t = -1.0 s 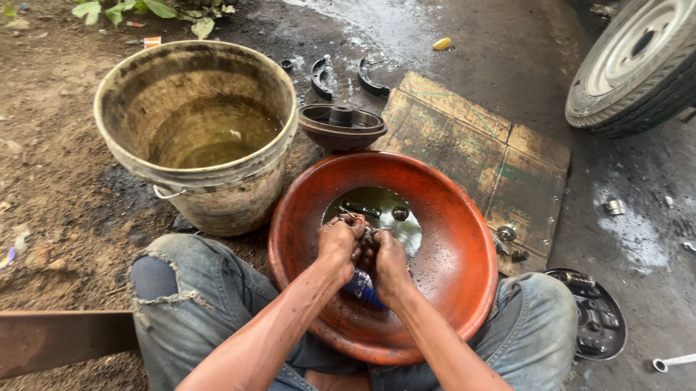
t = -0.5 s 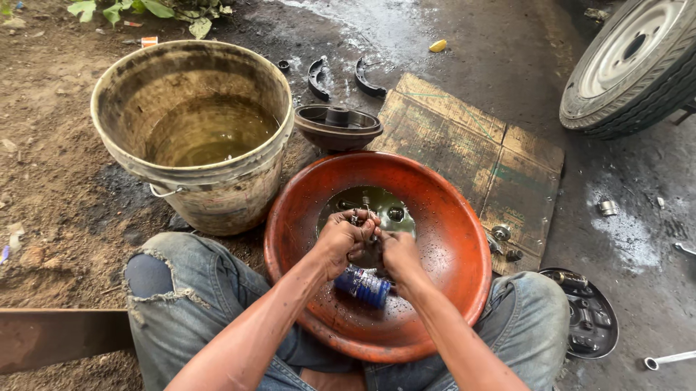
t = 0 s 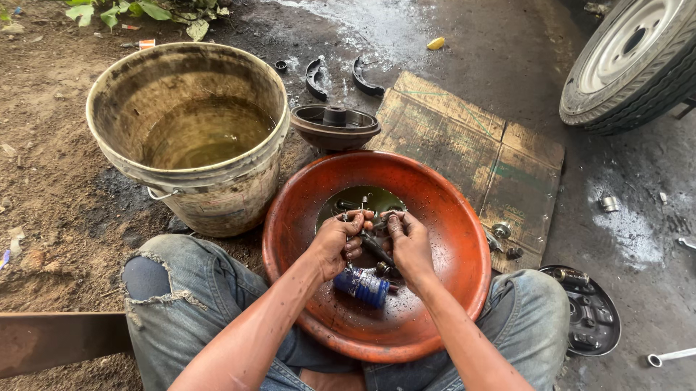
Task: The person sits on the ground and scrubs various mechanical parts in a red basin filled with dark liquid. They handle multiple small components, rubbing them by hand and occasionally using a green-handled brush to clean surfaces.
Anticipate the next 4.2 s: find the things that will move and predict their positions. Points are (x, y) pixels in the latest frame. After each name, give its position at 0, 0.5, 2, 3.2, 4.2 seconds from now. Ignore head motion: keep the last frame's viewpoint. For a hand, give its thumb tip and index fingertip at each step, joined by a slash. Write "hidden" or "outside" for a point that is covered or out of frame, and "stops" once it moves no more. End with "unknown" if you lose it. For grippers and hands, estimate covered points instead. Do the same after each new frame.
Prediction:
small metal springs and pins: (360, 215) (355, 231) (367, 234) (373, 242) (360, 220)
left hand: (361, 216)/(369, 216) (363, 242)/(363, 245) (365, 239)/(367, 243) (372, 239)/(369, 247) (358, 213)/(360, 222)
right hand: (391, 219)/(380, 219) (405, 248)/(399, 247) (375, 235)/(367, 236) (387, 246)/(381, 237) (388, 231)/(379, 212)

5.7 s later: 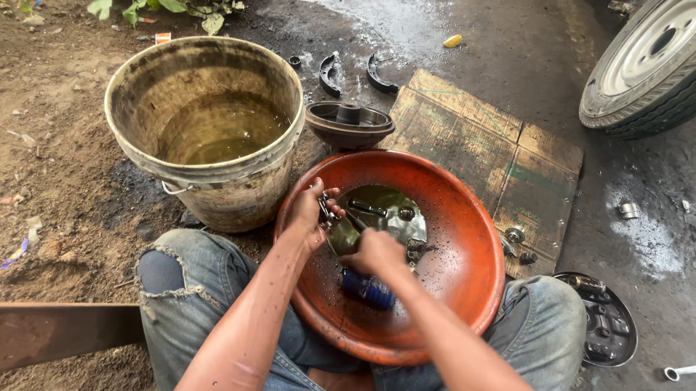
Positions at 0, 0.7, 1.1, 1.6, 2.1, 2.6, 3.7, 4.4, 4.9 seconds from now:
small metal springs and pins: (325, 209) (340, 225) (343, 225) (338, 205) (326, 204) (334, 207) hidden hidden hidden
blue cylindrical can: (368, 289) (368, 289) (363, 287) (334, 236) (332, 234) (333, 237) hidden hidden hidden
left hand: (319, 178)/(336, 192) (337, 193)/(346, 211) (349, 194)/(347, 212) (345, 196)/(343, 208) (331, 197)/(331, 207) (344, 203)/(339, 212) (356, 216)/(355, 227) (358, 219)/(355, 232) (356, 215)/(349, 227)
right hand: (347, 259)/(362, 250) (364, 215)/(367, 210) (378, 283)/(400, 276) (386, 254)/(387, 228) (378, 224)/(377, 208) (387, 251)/(382, 226) (431, 269)/(419, 250) (420, 279)/(414, 269) (428, 263)/(443, 261)

